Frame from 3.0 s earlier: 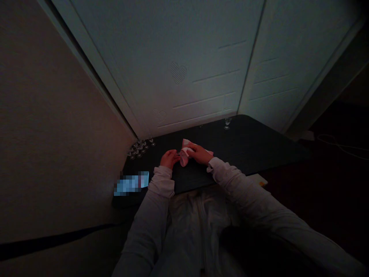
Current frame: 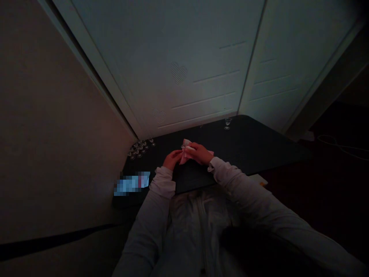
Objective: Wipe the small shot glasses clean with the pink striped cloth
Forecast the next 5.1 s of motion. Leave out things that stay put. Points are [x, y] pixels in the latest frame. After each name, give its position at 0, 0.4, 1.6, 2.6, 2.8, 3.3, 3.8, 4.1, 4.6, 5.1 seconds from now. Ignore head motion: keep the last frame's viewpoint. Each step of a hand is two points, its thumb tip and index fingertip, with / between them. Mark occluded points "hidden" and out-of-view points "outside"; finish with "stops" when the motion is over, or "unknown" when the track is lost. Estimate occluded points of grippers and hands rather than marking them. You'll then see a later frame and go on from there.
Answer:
pink striped cloth: [189, 150] [189, 150] [191, 152] [193, 147] [193, 144] [197, 146] stops
right hand: [187, 150]/[185, 149] [187, 149]/[185, 150] [188, 147]/[186, 148] [194, 142]/[194, 143] [197, 138]/[194, 140] [187, 152]/[184, 147] [188, 150]/[185, 150] [188, 151]/[185, 151] stops

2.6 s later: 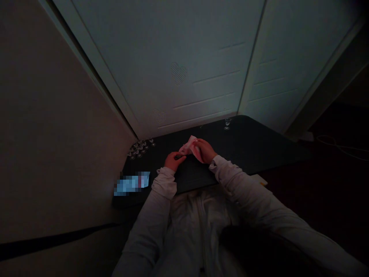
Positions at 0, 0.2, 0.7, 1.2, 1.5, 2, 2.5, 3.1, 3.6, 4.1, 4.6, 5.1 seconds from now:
right hand: [194, 143]/[194, 143] [197, 138]/[194, 140] [187, 152]/[184, 147] [188, 150]/[185, 150] [188, 151]/[185, 151] [189, 153]/[185, 153] [189, 153]/[186, 153] [188, 153]/[186, 153] [188, 152]/[185, 151] [188, 152]/[185, 152] [188, 152]/[186, 152] [188, 150]/[187, 148]

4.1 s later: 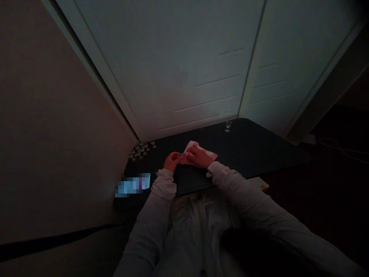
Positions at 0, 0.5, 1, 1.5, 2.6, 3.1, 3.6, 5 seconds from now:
right hand: [189, 154]/[186, 154] [189, 154]/[186, 154] [189, 152]/[188, 151] [189, 152]/[188, 151] [191, 149]/[190, 151] [193, 146]/[192, 147] [188, 157]/[187, 157] [189, 154]/[190, 156]

